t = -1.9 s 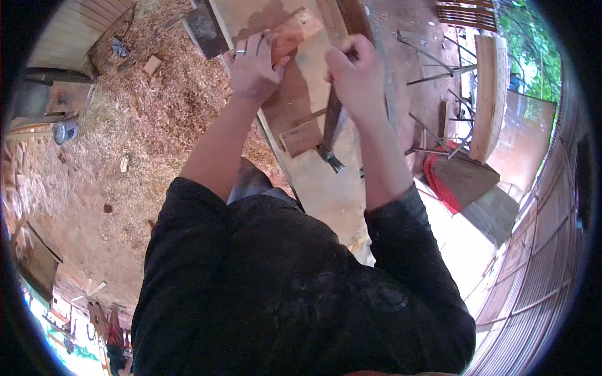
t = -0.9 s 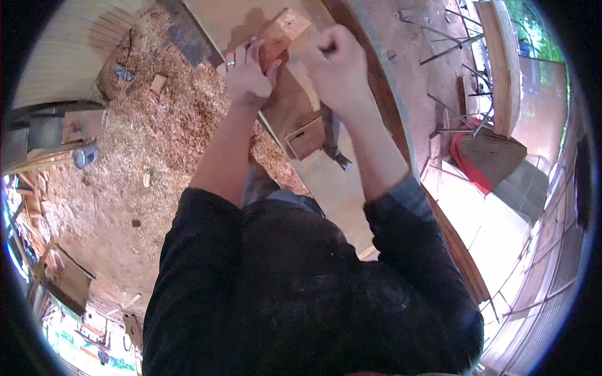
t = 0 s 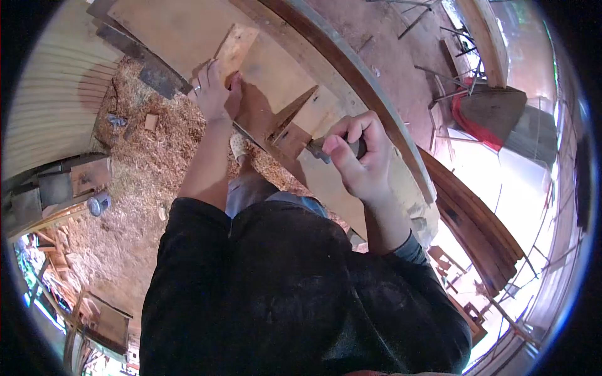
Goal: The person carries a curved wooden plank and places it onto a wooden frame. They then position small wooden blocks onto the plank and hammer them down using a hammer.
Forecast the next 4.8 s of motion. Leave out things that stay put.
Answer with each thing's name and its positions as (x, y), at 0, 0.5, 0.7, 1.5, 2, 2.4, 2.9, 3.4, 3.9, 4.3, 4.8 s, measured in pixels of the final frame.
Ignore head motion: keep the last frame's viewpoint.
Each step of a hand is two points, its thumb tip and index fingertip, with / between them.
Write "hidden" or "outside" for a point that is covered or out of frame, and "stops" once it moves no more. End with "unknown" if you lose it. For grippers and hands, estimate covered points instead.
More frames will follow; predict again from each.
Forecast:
claw hammer: (331, 148) (333, 178) (340, 188) (393, 234) (395, 226) (393, 205) (396, 215) (393, 223) (342, 220) (337, 201) (345, 203)
pale wooden block with nails: (306, 122) (306, 122) (306, 122) (313, 111) (315, 113) (326, 113) (330, 111) (335, 111) (346, 111) (351, 127) (351, 127)
left hand: (238, 73)/(217, 59) (241, 76)/(218, 60) (239, 80)/(218, 61) (333, 156)/(304, 150) (338, 141)/(328, 138) (359, 138)/(352, 141) (346, 163)/(356, 148) (343, 163)/(339, 153) (355, 161)/(352, 151) (317, 39)/(312, 36) (275, 39)/(272, 39)
right hand: (334, 138)/(355, 138) (345, 212)/(360, 223) (339, 211)/(351, 221) (407, 238)/(406, 243) (410, 237)/(413, 235) (412, 214)/(414, 212) (410, 228)/(408, 230) (410, 245)/(405, 246) (319, 238)/(318, 240) (329, 200)/(329, 198) (339, 196)/(337, 197)

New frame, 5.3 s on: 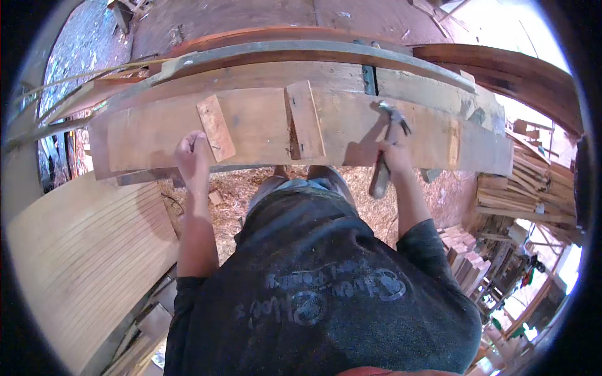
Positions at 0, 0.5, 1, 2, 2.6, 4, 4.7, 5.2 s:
claw hammer: (388, 146) (384, 146) (373, 141) (336, 139) (334, 135) (316, 146) (365, 145) (359, 146)
pale wooden block with nails: (306, 119) (306, 119) (306, 119) (306, 119) (309, 121) (295, 144) (232, 127) (190, 148)
left hand: (201, 135)/(199, 134) (217, 108)/(215, 106) (208, 115)/(207, 116) (240, 131)/(240, 132) (292, 129)/(281, 131) (282, 129)/(261, 145) (225, 132)/(230, 132) (182, 147)/(186, 147)
right hand: (373, 148)/(370, 151) (373, 143)/(371, 143) (361, 139)/(360, 145) (336, 147)/(336, 148) (333, 151)/(334, 143) (319, 166)/(323, 154) (355, 158)/(362, 149) (348, 157)/(352, 154)

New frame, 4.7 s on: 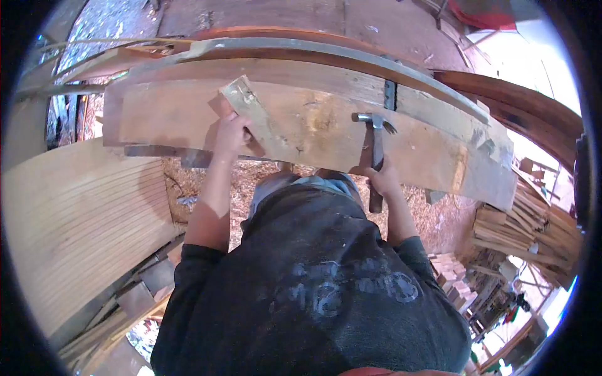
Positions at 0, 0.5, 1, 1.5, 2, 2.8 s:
claw hammer: (377, 155) (372, 155) (352, 171) (317, 168) (292, 139) (264, 106)
pale wooden block with nails: (254, 115) (207, 128) stops
left hand: (245, 119)/(250, 120) (199, 126)/(202, 128) (218, 121)/(211, 111) (284, 126)/(274, 111) (291, 121)/(290, 108) (324, 151)/(323, 139)
right hand: (366, 166)/(374, 159) (360, 164)/(364, 162) (354, 181)/(350, 165) (324, 167)/(312, 168) (299, 137)/(314, 119) (268, 143)/(294, 73)

